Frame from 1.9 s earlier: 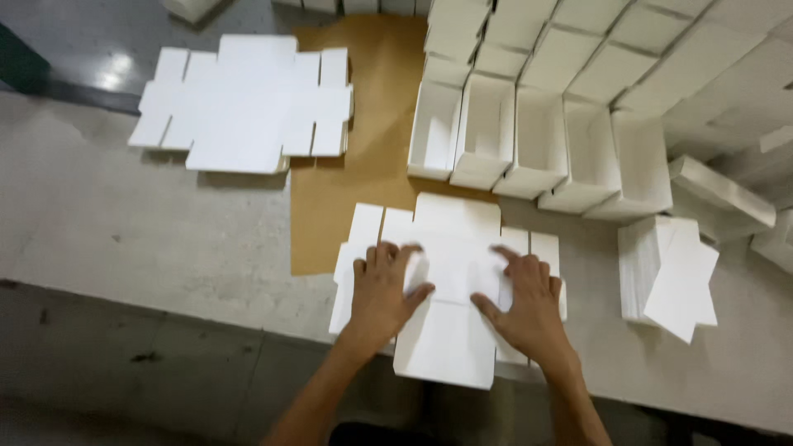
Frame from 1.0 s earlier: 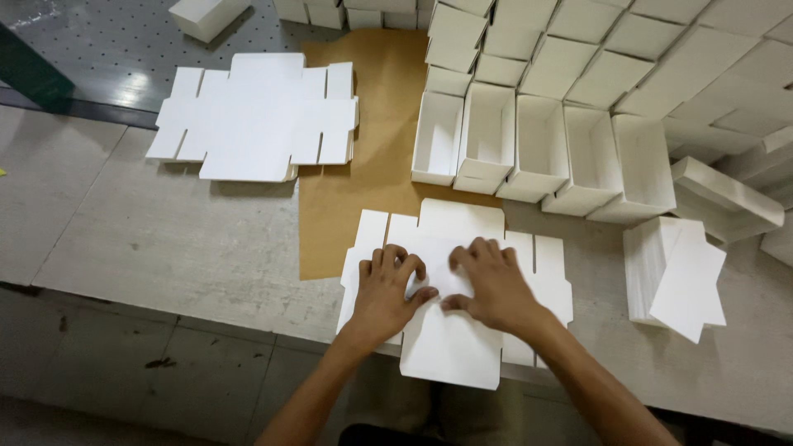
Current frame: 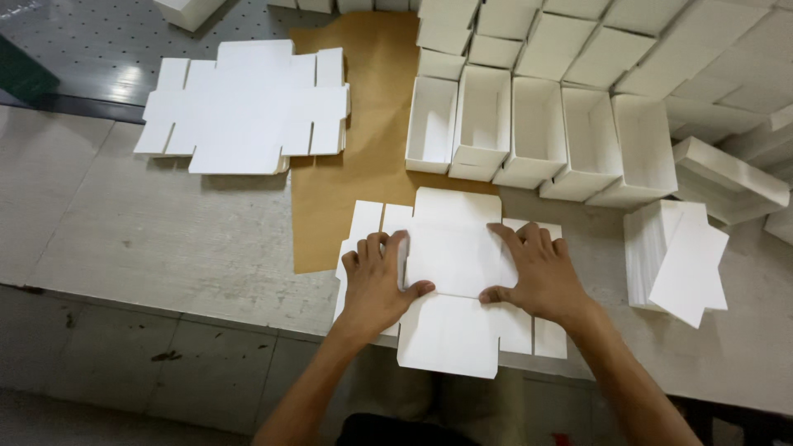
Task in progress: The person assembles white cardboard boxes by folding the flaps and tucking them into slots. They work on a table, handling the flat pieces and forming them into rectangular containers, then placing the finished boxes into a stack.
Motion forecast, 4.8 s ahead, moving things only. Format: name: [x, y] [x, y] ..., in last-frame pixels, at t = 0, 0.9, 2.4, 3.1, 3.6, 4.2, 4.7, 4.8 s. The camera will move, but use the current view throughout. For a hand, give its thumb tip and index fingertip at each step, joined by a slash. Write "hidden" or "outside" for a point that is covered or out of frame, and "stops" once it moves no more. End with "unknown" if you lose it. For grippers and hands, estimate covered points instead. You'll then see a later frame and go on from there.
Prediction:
white die-cut cardboard box blank: [454, 270] [452, 268] [453, 268] [455, 271] [454, 269] [454, 269] [464, 292] [447, 280]
left hand: [434, 288]/[405, 238] [404, 332]/[406, 322] [420, 290]/[425, 288] [433, 314]/[439, 294] [439, 313]/[432, 299] [446, 320]/[459, 286] [411, 318]/[431, 325] [419, 323]/[432, 344]
right hand: [478, 298]/[493, 229] [507, 345]/[490, 325] [464, 322]/[456, 284] [460, 326]/[445, 291] [490, 326]/[494, 295] [493, 325]/[507, 292] [571, 335]/[585, 333] [581, 318]/[586, 328]

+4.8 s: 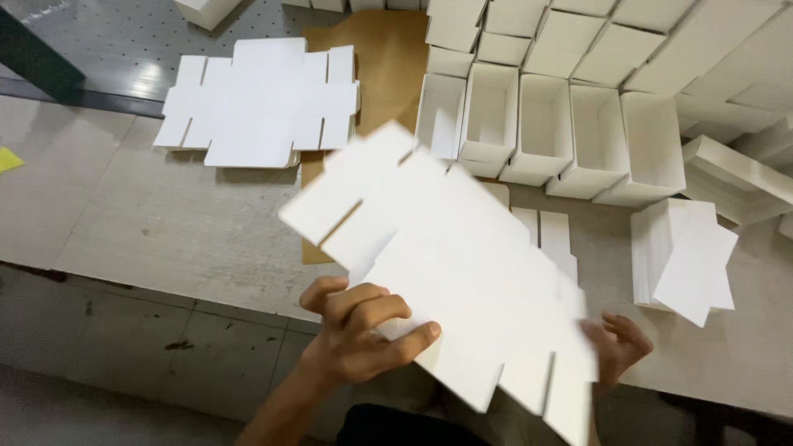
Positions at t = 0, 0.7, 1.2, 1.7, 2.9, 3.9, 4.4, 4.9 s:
white die-cut cardboard box blank: [452, 273] [499, 237] [474, 259] [462, 267] [464, 265] [463, 269] [461, 271] [465, 260]
left hand: [421, 310]/[433, 331] [395, 281]/[432, 238] [426, 375]/[456, 321] [401, 355]/[446, 330] [450, 317]/[449, 281] [443, 301]/[452, 308] [444, 347]/[433, 341] [442, 327]/[449, 300]
right hand: [586, 316]/[591, 326] [492, 335]/[499, 313] [520, 370]/[477, 332] [514, 411]/[496, 342] [469, 320]/[479, 303] [481, 321]/[484, 303] [472, 343]/[472, 337] [471, 331]/[463, 301]

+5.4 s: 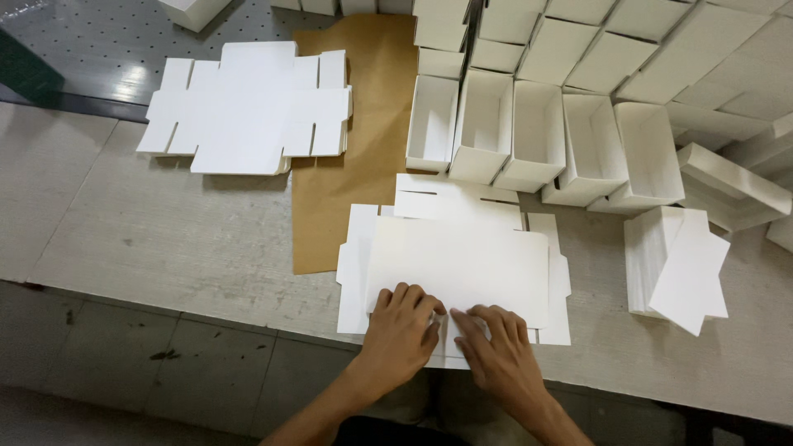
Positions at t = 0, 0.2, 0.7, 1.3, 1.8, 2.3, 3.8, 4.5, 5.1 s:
white die-cut cardboard box blank: [457, 270] [457, 269] [458, 269] [453, 278] [473, 342] [469, 286] stops
left hand: [433, 324]/[440, 313] [436, 321]/[438, 317] [440, 339]/[435, 330] [425, 359]/[454, 332] [363, 409]/[362, 401] [384, 266]/[378, 268] [429, 293]/[417, 241] [432, 296]/[415, 247] [413, 340]/[416, 329]
right hand: [460, 340]/[457, 312] [461, 336]/[458, 304] [445, 350]/[453, 327] [515, 360]/[511, 327] [558, 346]/[594, 320] [572, 342]/[552, 301] [478, 291]/[518, 239] [493, 309]/[533, 257] [510, 354]/[492, 336]

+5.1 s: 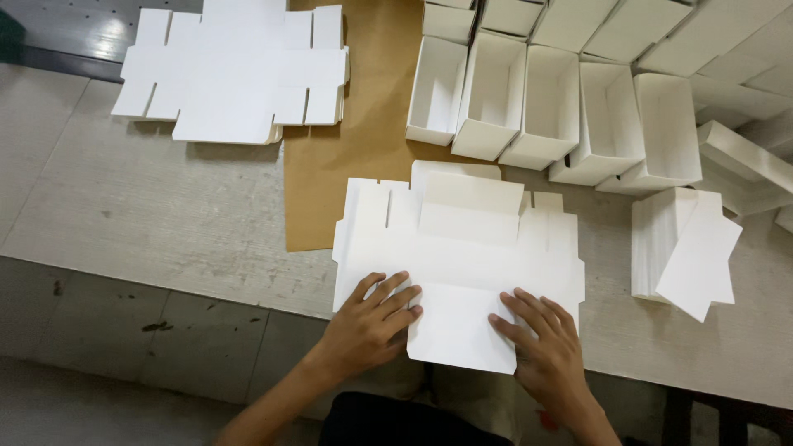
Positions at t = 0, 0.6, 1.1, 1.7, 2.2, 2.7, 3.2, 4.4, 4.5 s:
white die-cut cardboard box blank: [466, 264] [465, 265] [466, 267] [464, 268] [465, 264] [464, 261] [466, 265] [499, 277] [505, 255]
left hand: [412, 323]/[415, 312] [432, 325]/[405, 321] [431, 308]/[433, 287] [431, 309]/[441, 277] [435, 289]/[441, 287] [444, 314]/[440, 298] [436, 318]/[445, 288] [398, 349]/[408, 333] [411, 297]/[404, 295]
right hand: [510, 337]/[492, 319] [489, 335]/[492, 333] [437, 326]/[464, 281] [475, 323]/[483, 264] [482, 321]/[469, 284] [491, 326]/[466, 296] [453, 330]/[462, 293] [550, 372]/[562, 371] [539, 369]/[528, 357]

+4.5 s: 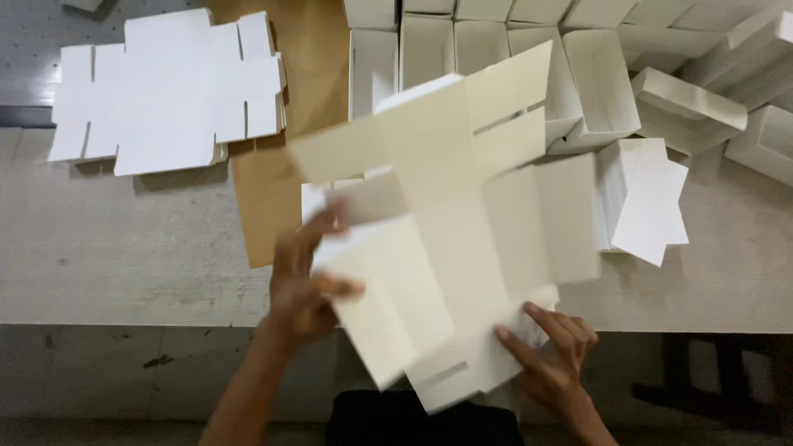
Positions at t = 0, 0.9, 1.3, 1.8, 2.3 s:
white die-cut cardboard box blank: [456, 235] [428, 239] stops
left hand: [362, 293]/[353, 292] [397, 268]/[410, 222] [409, 285]/[404, 236] [407, 278]/[409, 251] [412, 311]/[413, 264]
right hand: [510, 340]/[498, 330] [445, 277]/[450, 232] [413, 299]/[418, 221] [451, 291]/[436, 237] [439, 313]/[434, 278]

